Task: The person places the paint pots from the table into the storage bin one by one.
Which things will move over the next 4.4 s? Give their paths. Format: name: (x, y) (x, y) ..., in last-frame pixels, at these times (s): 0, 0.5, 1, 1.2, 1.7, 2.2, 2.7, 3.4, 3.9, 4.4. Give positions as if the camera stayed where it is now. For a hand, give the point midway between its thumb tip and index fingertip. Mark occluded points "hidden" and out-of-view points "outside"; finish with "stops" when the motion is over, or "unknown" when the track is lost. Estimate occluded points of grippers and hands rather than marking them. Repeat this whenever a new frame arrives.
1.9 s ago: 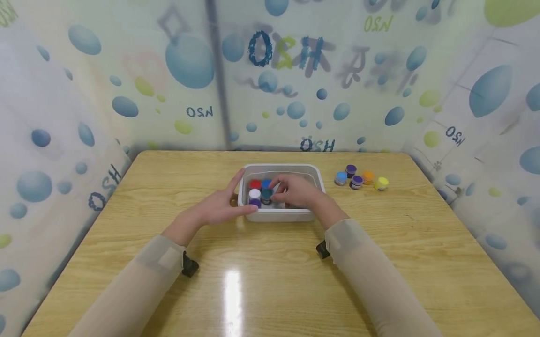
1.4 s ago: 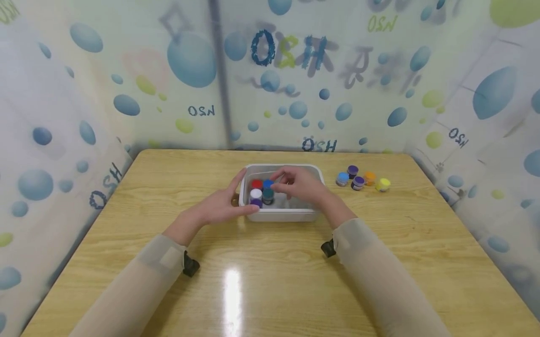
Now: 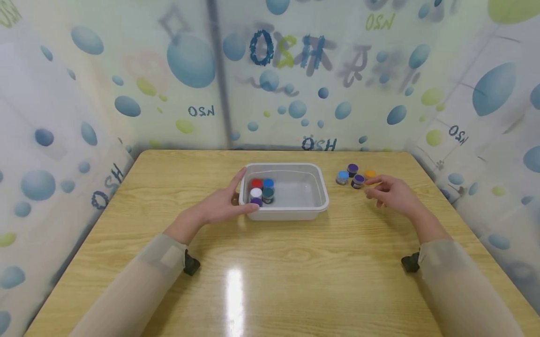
purple-lidded paint pot: (358, 181) (358, 181) (356, 183) (356, 187) (353, 195) (341, 185) (309, 184) (277, 190) (270, 198) (269, 201)
right hand: (360, 188) (355, 180) (352, 183) (351, 187) (348, 197) (336, 188) (305, 186) (272, 193) (264, 200) (265, 201)

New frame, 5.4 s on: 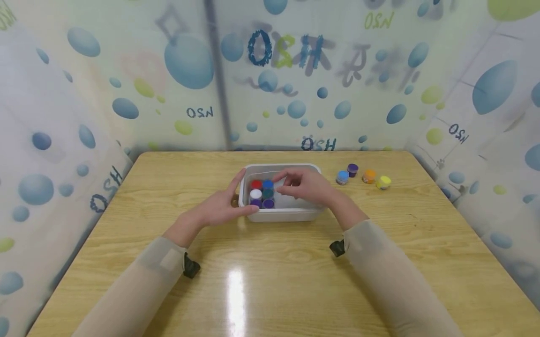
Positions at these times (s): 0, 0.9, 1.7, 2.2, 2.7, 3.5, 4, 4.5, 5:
light blue paint pot: (343, 177) (343, 177) (342, 177) (342, 178) (343, 184) (332, 171) (303, 172) (285, 173) (282, 174)
right hand: (272, 187) (338, 181) (339, 176) (337, 177) (338, 183) (327, 171) (298, 173) (280, 174) (276, 175)

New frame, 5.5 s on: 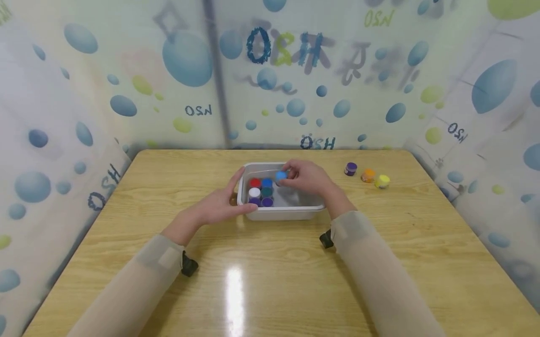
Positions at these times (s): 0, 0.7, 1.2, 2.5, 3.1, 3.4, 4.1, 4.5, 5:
yellow paint pot: (383, 182) (383, 182) (383, 182) (383, 182) (383, 182) (383, 182) (382, 182) (378, 183) (353, 177)
right hand: (275, 179) (274, 185) (274, 184) (317, 174) (368, 176) (381, 178) (379, 181) (374, 183) (349, 180)

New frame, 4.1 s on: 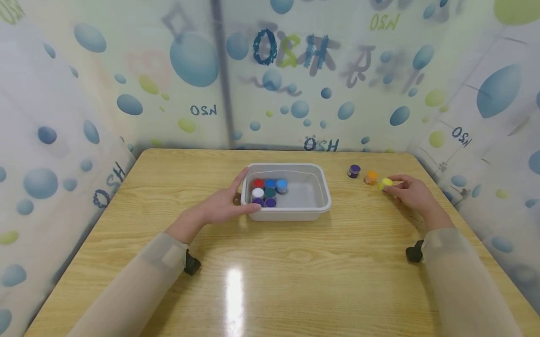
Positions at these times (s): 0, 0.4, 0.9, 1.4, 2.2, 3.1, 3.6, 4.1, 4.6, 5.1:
yellow paint pot: (386, 184) (382, 186) (357, 179) (318, 177) (284, 179) (284, 192) stops
right hand: (382, 184) (378, 185) (353, 181) (315, 179) (279, 181) (279, 193) (281, 194) (281, 184) (303, 175) (350, 183)

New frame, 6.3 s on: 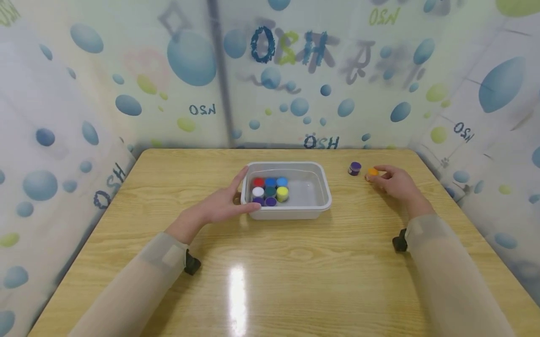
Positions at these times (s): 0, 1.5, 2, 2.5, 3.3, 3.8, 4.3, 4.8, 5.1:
orange paint pot: (372, 174) (327, 173) (295, 181) (285, 189) (283, 200) stops
right hand: (367, 173) (322, 175) (291, 183) (280, 191) (281, 200) (280, 200) (282, 192) (307, 179) (329, 179)

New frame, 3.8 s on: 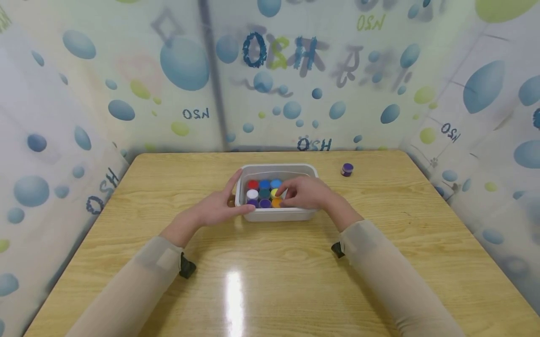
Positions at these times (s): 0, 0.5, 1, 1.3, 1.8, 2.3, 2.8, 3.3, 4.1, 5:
purple-lidded paint pot: (347, 169) (347, 169) (347, 169) (347, 169) (347, 169) (347, 169) (346, 169) (346, 170) (341, 170) (304, 170)
right hand: (274, 202) (275, 193) (300, 180) (321, 180) (346, 176) (351, 169) (345, 167) (343, 170) (338, 171) (301, 171)

